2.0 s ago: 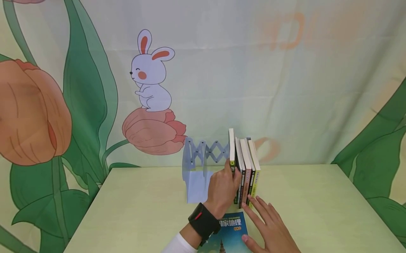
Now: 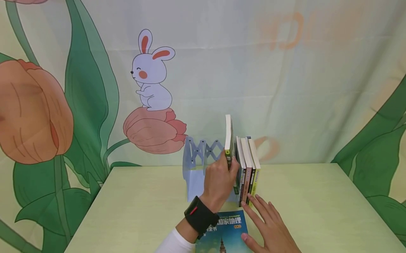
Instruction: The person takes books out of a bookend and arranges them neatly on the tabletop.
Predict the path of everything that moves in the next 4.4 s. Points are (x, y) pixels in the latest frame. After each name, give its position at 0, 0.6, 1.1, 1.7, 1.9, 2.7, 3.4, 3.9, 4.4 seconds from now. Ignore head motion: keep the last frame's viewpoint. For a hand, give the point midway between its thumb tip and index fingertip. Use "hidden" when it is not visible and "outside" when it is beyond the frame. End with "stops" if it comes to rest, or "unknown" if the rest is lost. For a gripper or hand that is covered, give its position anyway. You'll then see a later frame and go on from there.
green Diary of a Wimpy Kid book: (230, 151) (230, 148) (229, 146) (227, 144) (227, 143) (225, 140) (221, 138) (215, 141) (208, 149)
left hand: (225, 152) (224, 150) (223, 152) (219, 150) (218, 149) (213, 145) (207, 146) (201, 149) (193, 156)

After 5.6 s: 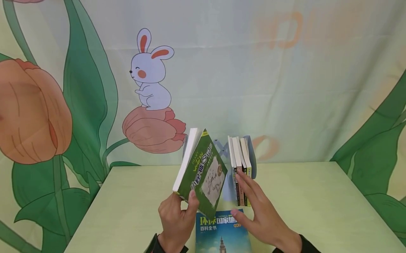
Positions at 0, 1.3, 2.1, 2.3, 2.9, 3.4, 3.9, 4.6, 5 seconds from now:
green Diary of a Wimpy Kid book: (204, 174) (210, 192) (214, 200) (217, 203) (221, 207) (221, 208) (225, 206) (229, 214) (229, 220)
left hand: (188, 179) (188, 188) (189, 182) (190, 182) (193, 183) (194, 183) (196, 188) (201, 194) (201, 200)
right hand: (227, 185) (228, 174) (227, 177) (229, 177) (229, 179) (233, 182) (238, 182) (240, 191) (239, 196)

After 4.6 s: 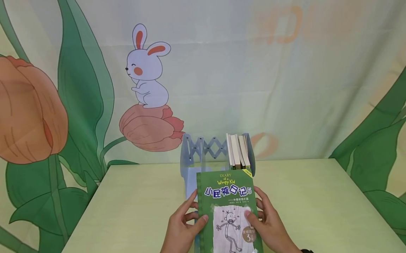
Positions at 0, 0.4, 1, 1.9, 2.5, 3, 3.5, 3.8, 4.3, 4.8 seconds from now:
green Diary of a Wimpy Kid book: (228, 213) (228, 218) (226, 224) (223, 229) (222, 232) (222, 234) stops
left hand: (199, 193) (200, 199) (199, 205) (198, 215) (197, 218) (197, 221) (198, 224) (198, 224) (197, 225) (198, 221)
right hand: (239, 189) (237, 195) (235, 202) (232, 212) (231, 215) (230, 218) (230, 221) (231, 223) (233, 222) (231, 215)

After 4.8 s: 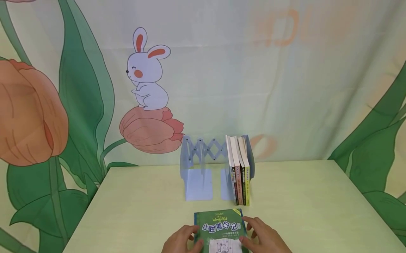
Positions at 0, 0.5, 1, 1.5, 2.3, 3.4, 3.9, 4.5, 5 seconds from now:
left hand: (198, 222) (201, 217) (210, 209) (216, 201) (218, 181) (221, 164) stops

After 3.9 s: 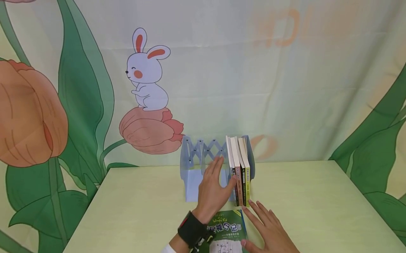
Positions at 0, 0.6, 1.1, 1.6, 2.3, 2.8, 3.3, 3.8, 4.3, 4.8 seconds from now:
thin comic book with red and yellow title: (230, 169) (230, 169) (228, 167) (228, 167) (228, 165) (228, 163) (228, 159) (228, 156) (227, 155) (226, 153)

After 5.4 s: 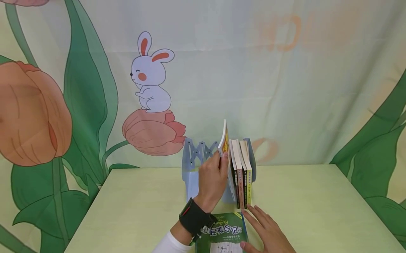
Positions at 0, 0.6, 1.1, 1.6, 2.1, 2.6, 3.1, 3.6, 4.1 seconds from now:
thin comic book with red and yellow title: (226, 153) (225, 154) (224, 155) (224, 155) (223, 154) (220, 154) (214, 158) (212, 167) (213, 180)
left hand: (219, 156) (216, 155) (215, 151) (214, 150) (212, 151) (208, 149) (200, 153) (194, 159) (189, 168)
right hand: (231, 213) (232, 210) (233, 198) (236, 187) (238, 181) (237, 178) (235, 176) (232, 176) (228, 179)

